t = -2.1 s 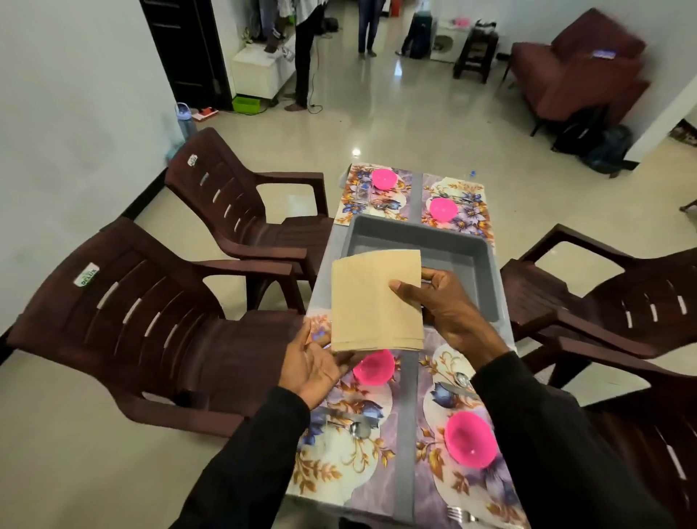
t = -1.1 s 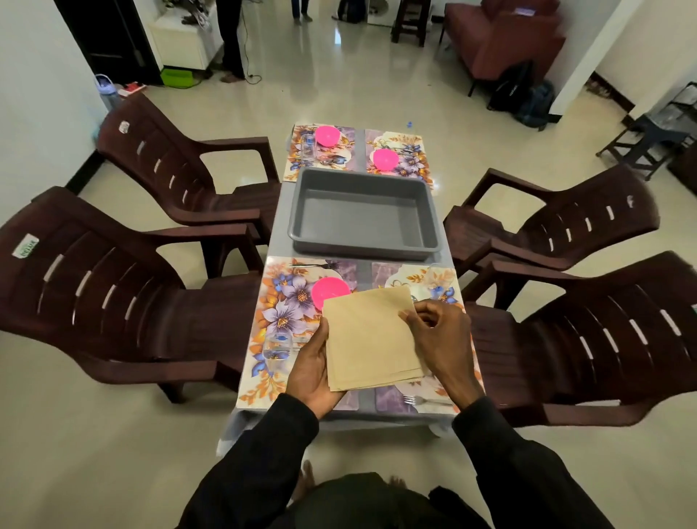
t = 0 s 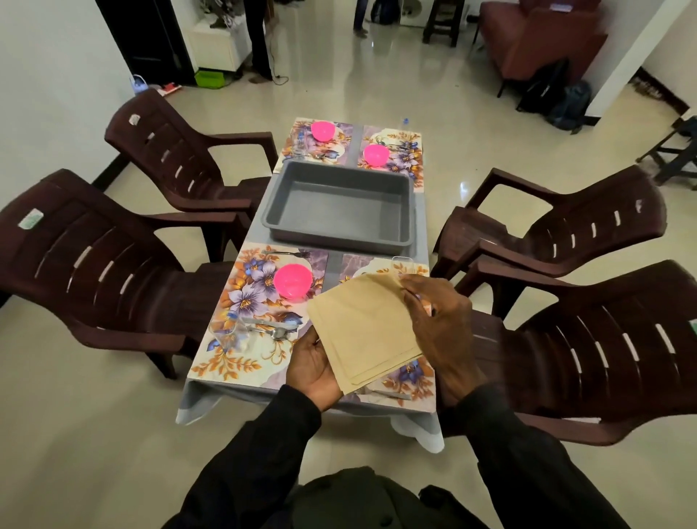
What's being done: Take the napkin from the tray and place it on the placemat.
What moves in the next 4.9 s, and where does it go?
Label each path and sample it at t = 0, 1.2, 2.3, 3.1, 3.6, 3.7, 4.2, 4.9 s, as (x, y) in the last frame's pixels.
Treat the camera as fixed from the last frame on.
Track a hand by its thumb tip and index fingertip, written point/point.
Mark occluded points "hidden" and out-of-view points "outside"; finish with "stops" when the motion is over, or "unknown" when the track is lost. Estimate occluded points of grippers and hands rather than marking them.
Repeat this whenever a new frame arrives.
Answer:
stack of beige paper napkins: (363, 332) (309, 322) (295, 323) (304, 315) (348, 278) (356, 266) (347, 245) (335, 251)
folded beige paper napkin: hidden (325, 314) (321, 326) (334, 322) (389, 257) (410, 235) (448, 237) (406, 263)
left hand: (329, 319)/(349, 316) (290, 297)/(315, 296) (282, 300)/(310, 304) (292, 291)/(318, 296) (320, 263)/(339, 264) (327, 252)/(347, 253) (317, 240)/(337, 235) (304, 251)/(331, 240)
right hand: (403, 295)/(408, 277) (330, 316)/(329, 297) (323, 312)/(329, 304) (334, 301)/(338, 292) (396, 250)/(398, 243) (420, 235)/(421, 223) (453, 242)/(461, 241) (420, 266)/(419, 272)

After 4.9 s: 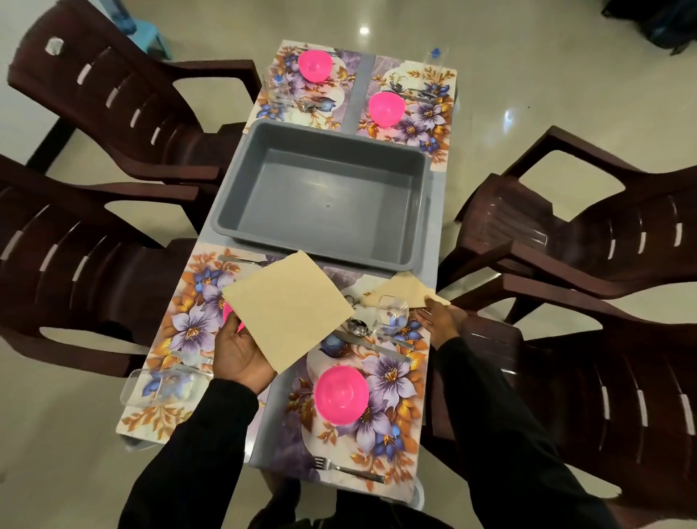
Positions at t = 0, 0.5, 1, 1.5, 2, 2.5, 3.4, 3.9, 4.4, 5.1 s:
stack of beige paper napkins: (288, 310) (286, 312) (281, 317) (270, 333) (207, 408) (104, 513) outside outside outside outside
left hand: (243, 308)/(280, 297) (241, 307)/(269, 303) (227, 326)/(294, 299) (222, 324)/(248, 318) (143, 397)/(191, 380) (55, 486)/(96, 476) outside/(94, 505) outside outside outside
right hand: (421, 299)/(420, 305) (418, 307)/(425, 311) (428, 307)/(431, 310) (449, 305)/(451, 300) (257, 373)/(273, 357) (156, 450)/(171, 437) (105, 510)/(118, 500) outside outside outside

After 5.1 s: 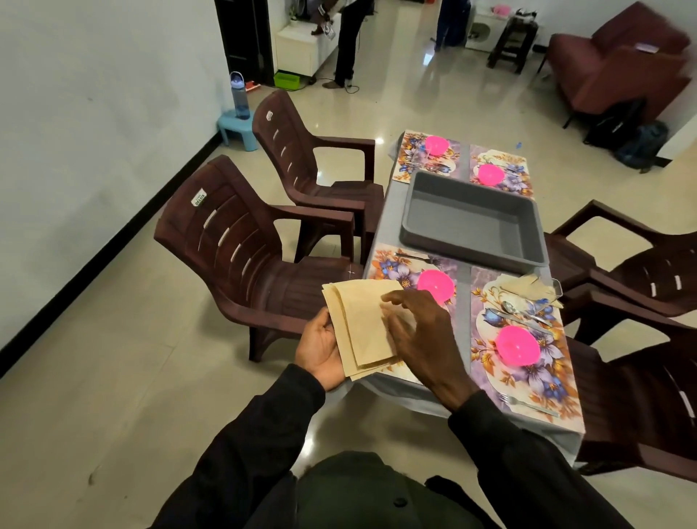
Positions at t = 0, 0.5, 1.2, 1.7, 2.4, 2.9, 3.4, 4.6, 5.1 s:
stack of beige paper napkins: (357, 330) (369, 334) (411, 325) (397, 319) (317, 275) (305, 280) (315, 294) (295, 301) (295, 298)
folded beige paper napkin: (370, 319) (377, 322) (412, 318) (401, 313) (327, 265) (315, 280) (323, 303) (392, 363) (384, 356)
left hand: (335, 304)/(366, 303) (347, 309)/(375, 306) (388, 301)/(413, 298) (376, 297)/(400, 294) (302, 251)/(331, 256) (293, 256)/(319, 264) (298, 275)/(320, 277) (271, 279)/(289, 281) (269, 275)/(287, 278)
right hand: (384, 313)/(388, 300) (380, 317)/(384, 313) (413, 307)/(413, 295) (401, 302)/(407, 289) (338, 253)/(326, 239) (323, 279)/(318, 242) (331, 292)/(336, 284) (408, 358)/(406, 355) (398, 350)/(396, 350)

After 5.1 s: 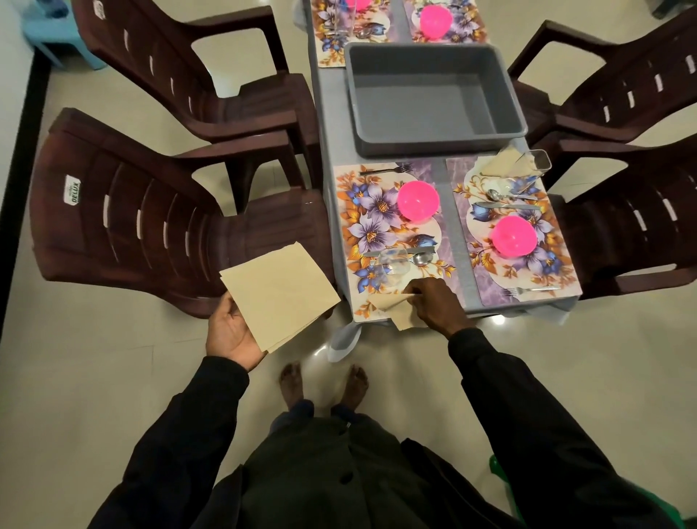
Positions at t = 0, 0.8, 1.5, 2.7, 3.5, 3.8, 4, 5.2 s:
stack of beige paper napkins: (280, 297) (307, 270) (283, 295) (303, 292) (309, 292) (280, 295) (222, 301) outside
folded beige paper napkin: (397, 309) (399, 299) (387, 302) (383, 303) (385, 311) (385, 311) (385, 311) hidden
left hand: (237, 286)/(258, 275) (267, 254)/(292, 249) (243, 282)/(267, 273) (264, 279)/(289, 273) (265, 283)/(292, 275) (230, 288)/(261, 279) (168, 298)/(204, 285) outside
right hand: (410, 298)/(407, 297) (421, 291)/(415, 287) (398, 301)/(405, 291) (404, 310)/(405, 300) (411, 271)/(410, 264) (317, 261)/(321, 256) (252, 273)/(259, 261) outside

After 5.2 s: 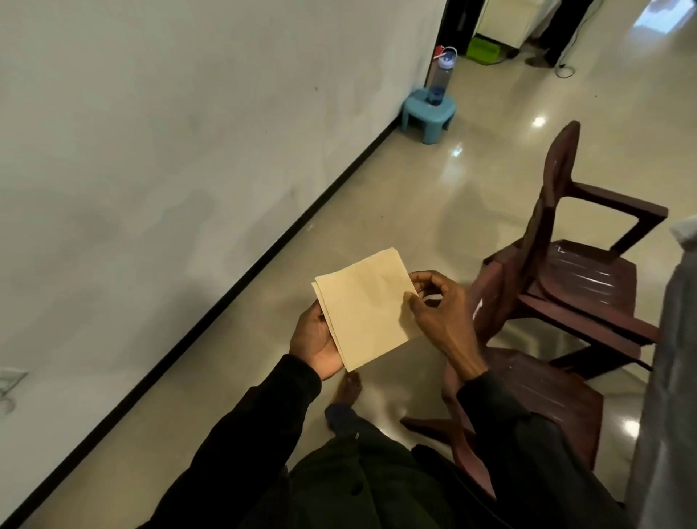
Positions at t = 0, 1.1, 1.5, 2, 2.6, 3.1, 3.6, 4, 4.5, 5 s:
stack of beige paper napkins: (367, 308) (441, 111) (448, 88) (493, 55) (573, 45) (652, 38) outside outside outside outside
folded beige paper napkin: hidden (450, 82) (457, 61) (504, 37) (588, 26) (669, 14) outside outside outside outside
left hand: (328, 297)/(353, 292) (431, 100)/(444, 118) (445, 68)/(457, 82) (494, 36)/(503, 53) (579, 29)/(587, 42) (667, 24)/(669, 40) outside outside outside outside
right hand: (409, 291)/(408, 281) (434, 121)/(440, 112) (459, 77)/(470, 71) (500, 53)/(507, 51) (591, 38)/(593, 38) (671, 32)/(677, 34) outside outside outside outside

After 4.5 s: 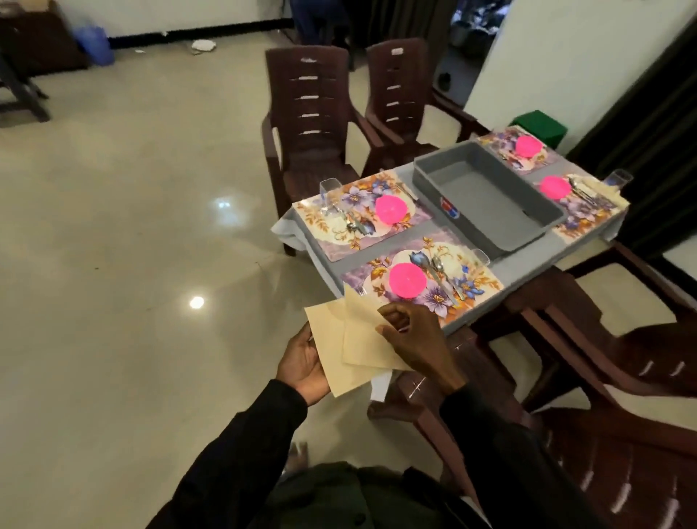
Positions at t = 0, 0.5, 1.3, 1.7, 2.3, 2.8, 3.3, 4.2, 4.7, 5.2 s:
stack of beige paper napkins: (341, 346) (362, 300) (415, 220) (399, 223) (408, 222) (401, 219) (399, 218) (387, 211) (324, 202) (303, 189)
folded beige paper napkin: (369, 335) (404, 311) (514, 258) (478, 257) (477, 271) (476, 271) (477, 265) (480, 272) stops
left hand: (322, 319)/(347, 318) (348, 272)/(367, 276) (394, 205)/(412, 205) (382, 202)/(394, 208) (393, 203)/(408, 208) (387, 198)/(401, 204) (386, 197)/(398, 204) (367, 193)/(385, 196) (308, 182)/(328, 192) (283, 162)/(304, 178)
right hand: (380, 326)/(378, 316) (411, 301)/(411, 289) (525, 250)/(526, 244) (497, 260)/(496, 261) (476, 291)/(480, 285) (467, 297)/(482, 290) (474, 280)/(481, 285) (429, 212)/(428, 212) (346, 189)/(349, 187) (313, 182)/(327, 179)

